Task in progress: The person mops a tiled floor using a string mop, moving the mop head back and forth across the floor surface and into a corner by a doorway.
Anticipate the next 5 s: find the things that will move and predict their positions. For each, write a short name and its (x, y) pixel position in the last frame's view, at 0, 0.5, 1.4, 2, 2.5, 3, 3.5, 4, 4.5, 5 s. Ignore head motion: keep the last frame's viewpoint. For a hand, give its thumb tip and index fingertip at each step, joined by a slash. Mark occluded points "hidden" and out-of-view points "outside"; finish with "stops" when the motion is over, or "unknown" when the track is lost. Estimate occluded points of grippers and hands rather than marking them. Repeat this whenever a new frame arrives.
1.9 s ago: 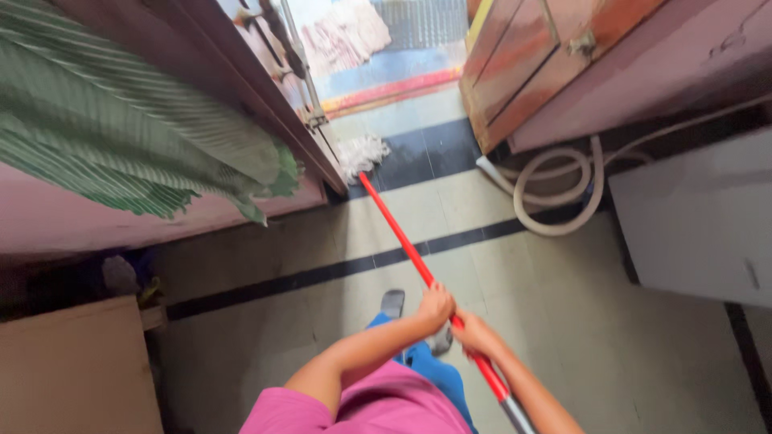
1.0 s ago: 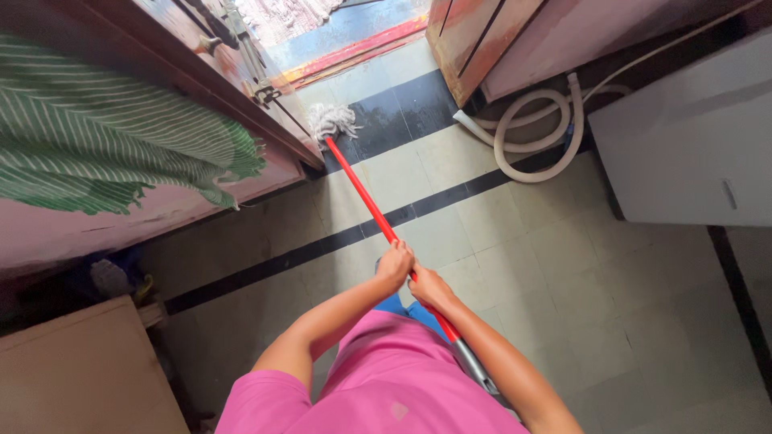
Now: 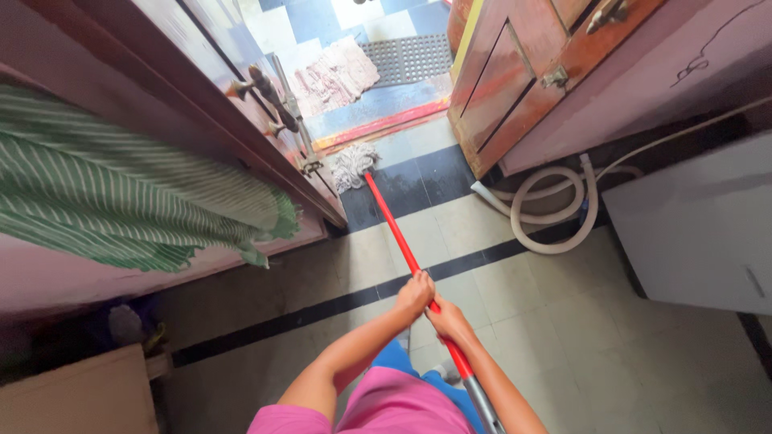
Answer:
string mop with red handle: (404, 247) (412, 228) (414, 225) (422, 234) (434, 246) (444, 249) (459, 256) (438, 231) (447, 234) (457, 251)
left hand: (426, 287)/(425, 279) (434, 267)/(433, 262) (442, 257)/(439, 253) (449, 268)/(450, 257) (457, 278)/(454, 266) (468, 279)/(464, 273) (490, 293)/(485, 280) (460, 261)/(456, 255) (470, 266)/(466, 259) (478, 281)/(476, 275)
right hand: (426, 308)/(426, 300) (435, 289)/(436, 280) (440, 279)/(439, 268) (451, 278)/(449, 281) (455, 294)/(459, 297) (470, 298)/(469, 300) (495, 310)/(489, 297) (462, 280)/(460, 265) (473, 283)/(469, 280) (489, 303)/(484, 290)

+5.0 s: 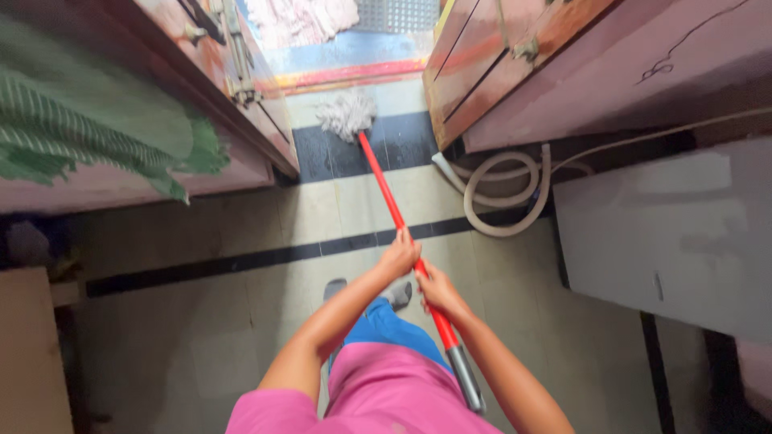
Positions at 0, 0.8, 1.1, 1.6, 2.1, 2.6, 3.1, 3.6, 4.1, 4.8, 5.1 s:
string mop with red handle: (397, 217) (403, 212) (396, 187) (411, 220) (400, 199) (421, 229) (419, 210) (417, 189) (426, 204) (425, 205) (419, 187)
left hand: (413, 251)/(412, 245) (428, 255)/(425, 247) (413, 219)/(410, 214) (426, 258)/(426, 248) (412, 232)/(412, 223) (431, 280)/(432, 263) (427, 251)/(429, 236) (426, 225)/(423, 217) (444, 240)/(442, 231) (445, 242)/(441, 233) (434, 217)/(433, 206)
right hand: (417, 273)/(415, 260) (428, 279)/(428, 265) (408, 236)/(408, 228) (432, 284)/(432, 262) (409, 261)/(412, 244) (441, 297)/(444, 276) (431, 264)/(429, 254) (426, 241)/(428, 228) (443, 264)/(443, 251) (441, 264)/(440, 252) (426, 240)/(427, 232)

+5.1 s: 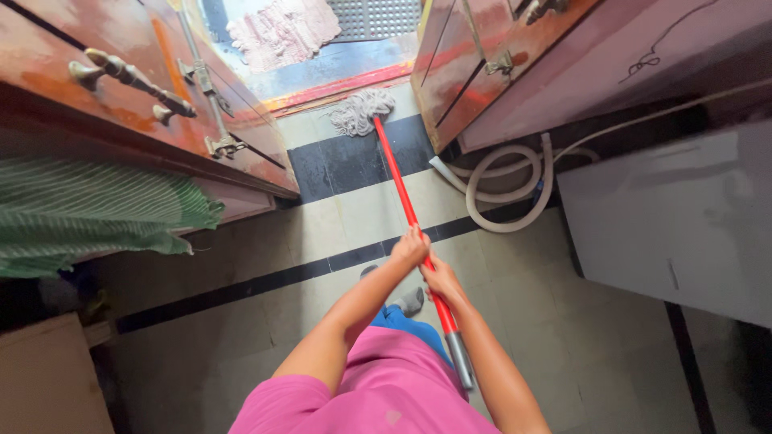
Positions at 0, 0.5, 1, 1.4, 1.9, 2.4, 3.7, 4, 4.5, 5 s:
string mop with red handle: (409, 211) (420, 228) (413, 200) (431, 236) (436, 211) (463, 233) (446, 265) (447, 275) (437, 242) (414, 231)
wooden door leaf with sliding bolt and dark back: (151, 90) (151, 90) (151, 90) (151, 90) (151, 90) (151, 90) (151, 90) (151, 90) (151, 90) (184, 131)
left hand: (428, 238)/(425, 227) (439, 268)/(436, 255) (431, 234)/(428, 223) (450, 278)/(446, 268) (452, 237)/(450, 228) (481, 260)/(475, 253) (475, 298)/(470, 286) (473, 301)/(467, 292) (412, 236)/(407, 215) (247, 183)/(198, 171)
right hand: (420, 265)/(421, 255) (438, 287)/(441, 270) (423, 254)/(427, 240) (447, 299)/(451, 282) (448, 257)/(446, 246) (486, 285)/(483, 271) (482, 322)/(475, 310) (481, 338)/(479, 312) (455, 275)/(451, 264) (422, 260)/(425, 258)

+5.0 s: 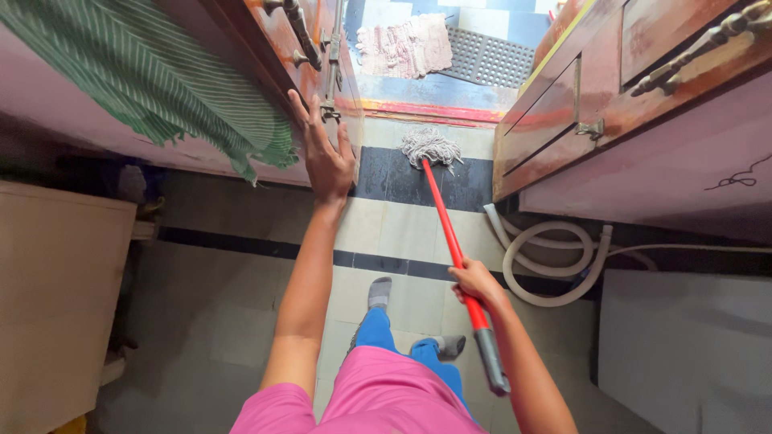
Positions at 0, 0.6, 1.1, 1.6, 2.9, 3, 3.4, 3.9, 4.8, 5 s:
string mop with red handle: (452, 241) (403, 184) (392, 152) (390, 142) (428, 175) (428, 174) (439, 186) (464, 220) (419, 283) (430, 290)
wooden door leaf with sliding bolt and dark back: (308, 72) (290, 56) (290, 56) outside outside outside outside (368, 118) stops
left hand: (342, 124)/(313, 95) (391, 141)/(372, 121) (361, 103)/(343, 84) (284, 61)/(226, 60) (430, 36)/(396, 15) (443, 34)/(404, 1) (454, 35)/outside (437, 233)/(448, 180) (440, 310)/(441, 306) (457, 316)/(454, 316)
right hand: (450, 271)/(453, 270) (399, 172)/(395, 176) (381, 146)/(377, 148) (375, 137)/(371, 140) (417, 184)/(416, 188) (420, 188)/(419, 192) (429, 200)/(429, 201) (460, 238)/(462, 239) (435, 333)/(434, 326) (454, 350)/(450, 336)

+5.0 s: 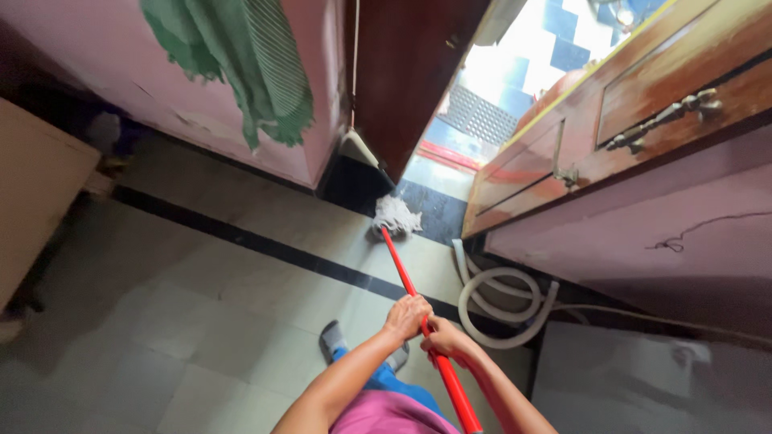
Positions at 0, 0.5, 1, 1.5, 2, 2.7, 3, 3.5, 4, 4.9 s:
string mop with red handle: (409, 286) (405, 278) (403, 281) (385, 228) (383, 244) (372, 237) (371, 220) (372, 232) (367, 212) (355, 229)
left hand: (428, 316)/(425, 315) (419, 296)/(417, 296) (410, 298)/(415, 291) (389, 253)/(395, 242) (392, 271)/(394, 264) (384, 266)/(381, 262) (384, 246)/(382, 241) (380, 262)/(381, 258) (378, 233)/(377, 231) (362, 259)/(361, 254)
right hand: (423, 344)/(420, 331) (416, 323)/(412, 313) (416, 337)/(418, 336) (389, 256)/(387, 257) (389, 284)/(388, 283) (380, 281)/(378, 275) (378, 262)/(376, 258) (381, 271)/(380, 269) (373, 247)/(370, 248) (353, 269)/(356, 262)

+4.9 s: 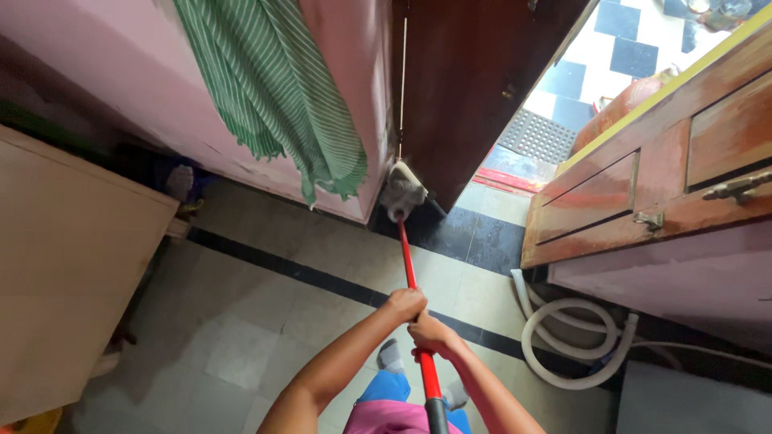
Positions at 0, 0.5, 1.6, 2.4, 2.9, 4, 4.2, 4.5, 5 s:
string mop with red handle: (411, 281) (405, 264) (429, 306) (451, 299) (430, 264) (465, 303) (461, 310) (463, 313) (469, 286)
left hand: (420, 309)/(418, 303) (414, 286)/(413, 281) (448, 335)/(450, 330) (465, 329)/(467, 325) (439, 287)/(445, 274) (458, 335)/(467, 333) (456, 333)/(467, 325) (459, 343)/(475, 333) (455, 309)/(473, 290)
right hand: (413, 328)/(415, 318) (400, 300)/(401, 297) (456, 346)/(453, 344) (465, 351)/(463, 345) (437, 302)/(435, 300) (448, 356)/(451, 350) (439, 352)/(444, 345) (446, 358)/(448, 350) (449, 322)/(453, 315)

